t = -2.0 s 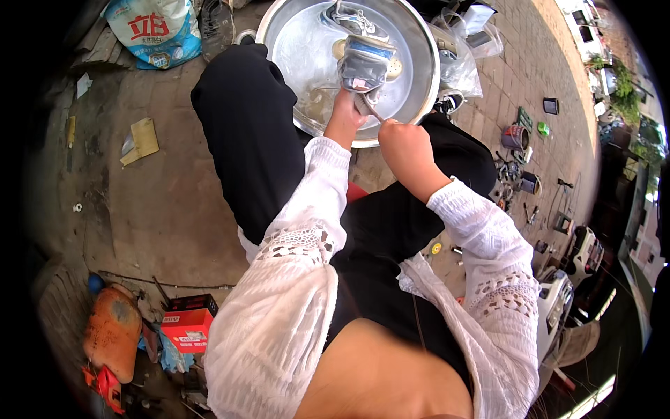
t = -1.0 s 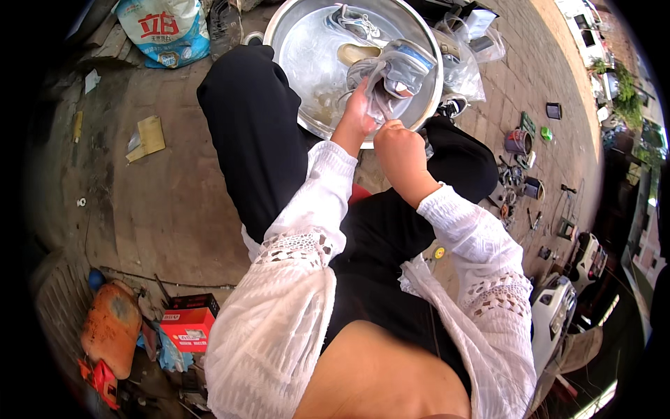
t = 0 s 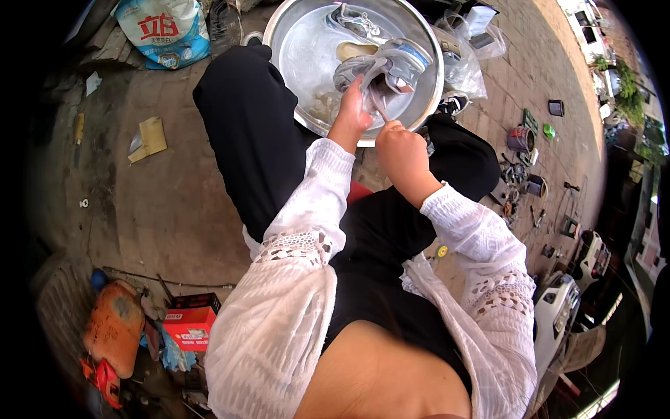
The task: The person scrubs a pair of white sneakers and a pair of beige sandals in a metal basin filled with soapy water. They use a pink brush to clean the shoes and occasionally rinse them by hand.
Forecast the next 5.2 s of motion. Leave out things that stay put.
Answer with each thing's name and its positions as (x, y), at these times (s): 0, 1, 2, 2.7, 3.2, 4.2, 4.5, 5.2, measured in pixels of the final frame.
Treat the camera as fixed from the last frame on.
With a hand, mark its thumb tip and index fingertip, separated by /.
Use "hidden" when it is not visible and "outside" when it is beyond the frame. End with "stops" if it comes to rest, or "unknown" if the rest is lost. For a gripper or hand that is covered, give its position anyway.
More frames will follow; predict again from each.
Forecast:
white and gray sneaker: (384, 67) (391, 81) (377, 78) (373, 66) (333, 115) (323, 115) (317, 121) (323, 120)
pink scrub brush: (380, 110) (383, 112) (378, 112) (380, 111) (359, 149) (319, 101) (326, 101) (328, 86)
left hand: (361, 72)/(384, 68) (368, 78)/(388, 75) (361, 82)/(371, 84) (354, 99)/(337, 86) (304, 117)/(309, 107) (314, 125)/(320, 128) (313, 137)/(312, 130) (320, 133)/(325, 130)
right hand: (394, 136)/(399, 138) (394, 136)/(398, 137) (389, 134)/(397, 138) (383, 121)/(372, 130) (381, 175)/(377, 185) (322, 136)/(324, 127) (322, 134)/(321, 131) (327, 123)/(324, 123)

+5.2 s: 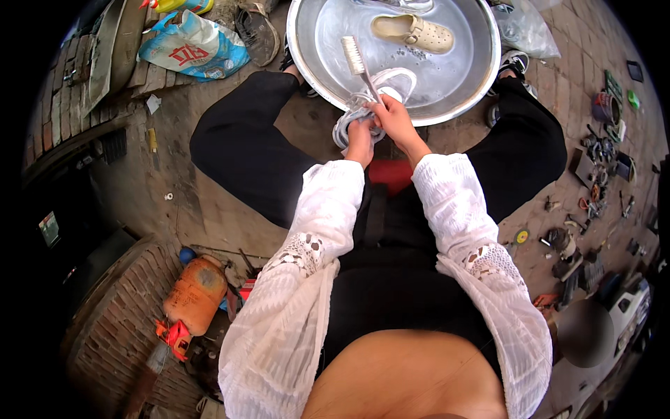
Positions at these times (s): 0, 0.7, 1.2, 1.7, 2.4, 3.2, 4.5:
white and gray sneaker: (368, 103) (375, 104) (375, 103) (375, 106) (379, 99) (382, 113) (390, 93)
pink scrub brush: (362, 69) (399, 79) (387, 89) (392, 99) (410, 79) (409, 97) (409, 65)
left hand: (370, 116)/(376, 112) (362, 98)/(374, 92) (370, 98)/(381, 93) (370, 96)/(378, 92) (379, 99)/(381, 98) (397, 110)/(389, 101) (378, 84)/(398, 86)
right hand: (370, 107)/(368, 107) (414, 107)/(411, 97) (398, 122)/(395, 107) (402, 128)/(399, 113) (417, 101)/(417, 89) (422, 122)/(418, 109) (423, 103)/(422, 85)

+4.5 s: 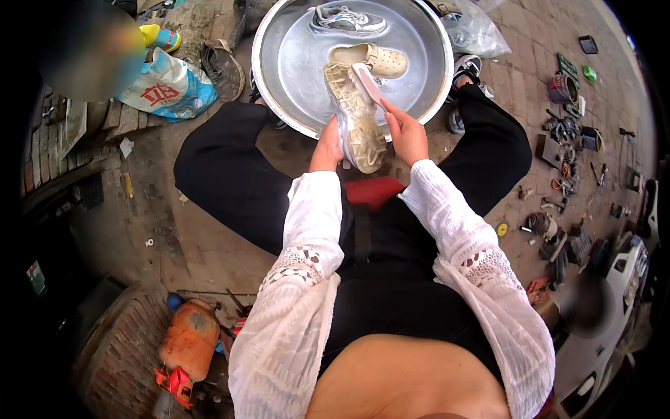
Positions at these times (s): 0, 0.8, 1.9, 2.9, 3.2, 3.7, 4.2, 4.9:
white and gray sneaker: (355, 116) (357, 108) (376, 122) (350, 102) (353, 107) (361, 108) (322, 97) (342, 96)
pink scrub brush: (371, 87) (359, 93) (357, 66) (372, 114) (364, 76) (351, 81) (354, 120) (368, 94)
left hand: (343, 109)/(362, 109) (340, 105)/(355, 103) (361, 110)/(373, 108) (333, 102)/(347, 94) (335, 105)/(353, 96) (344, 104)/(357, 99) (306, 99)/(317, 91) (323, 96)/(338, 86)
right hand: (388, 121)/(384, 104) (383, 121)/(379, 108) (381, 99)/(376, 85) (390, 144)/(387, 128) (384, 108)/(383, 96) (378, 111)/(373, 97) (378, 150)/(373, 135) (389, 127)/(386, 113)

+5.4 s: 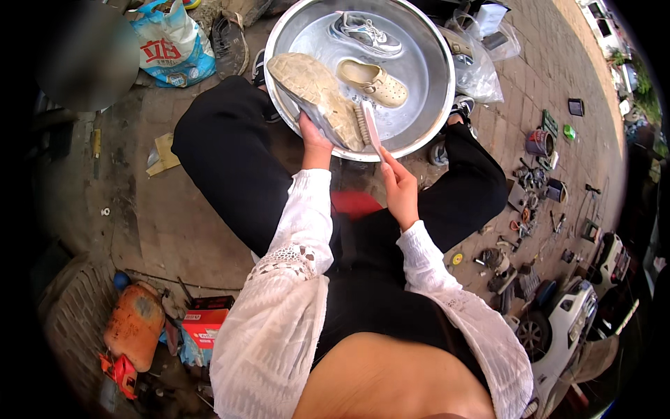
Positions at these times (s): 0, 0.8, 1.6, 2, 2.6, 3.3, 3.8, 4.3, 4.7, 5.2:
white and gray sneaker: (317, 100) (311, 101) (319, 101) (327, 102) (310, 91) (341, 88) (344, 90) (340, 97) (342, 92) (344, 92)
pink scrub brush: (373, 130) (374, 145) (361, 139) (350, 83) (378, 94) (387, 89) (386, 82) (359, 77) (357, 83) (359, 92)
left hand: (302, 101)/(318, 88) (295, 102)/(309, 87) (304, 100)/(319, 89) (317, 93)/(316, 94) (328, 103)/(317, 98) (323, 86)/(334, 88) (335, 89)/(340, 89) stops
right hand: (384, 166)/(383, 150) (383, 179)/(380, 164) (375, 174)/(373, 157) (348, 101)/(349, 100) (372, 98)/(375, 97) (376, 101)/(371, 106) (376, 102)/(376, 112) (364, 94)/(366, 108) (359, 100)/(362, 114) (360, 111)/(361, 126)

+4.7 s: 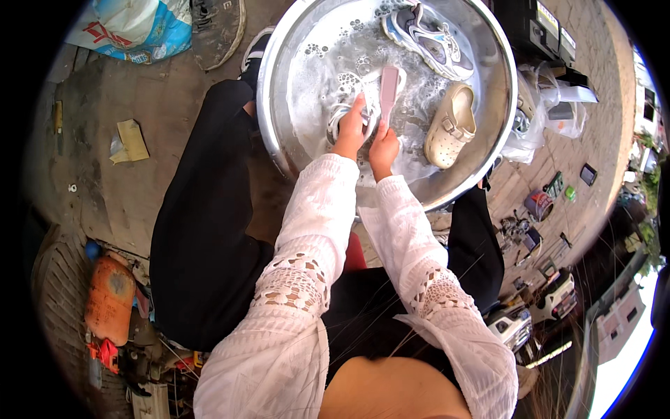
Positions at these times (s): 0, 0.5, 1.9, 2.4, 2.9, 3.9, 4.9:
white and gray sneaker: (364, 103) (367, 102) (371, 99) (374, 100) (372, 127) (373, 130) (361, 104)
pink scrub brush: (387, 95) (386, 107) (386, 132) (370, 105) (381, 89) (434, 109) (396, 111)
left hand: (359, 96)/(367, 98) (358, 95)/(366, 97) (354, 88)/(368, 92) (343, 89)/(367, 90) (385, 119)/(378, 128) (387, 129)/(380, 131) (355, 101)/(359, 106)
right hand: (382, 121)/(378, 135) (378, 134)/(373, 149) (388, 147)/(388, 159) (383, 129)/(390, 144) (393, 93)/(405, 111) (455, 110)/(479, 127) (386, 131)/(380, 142)

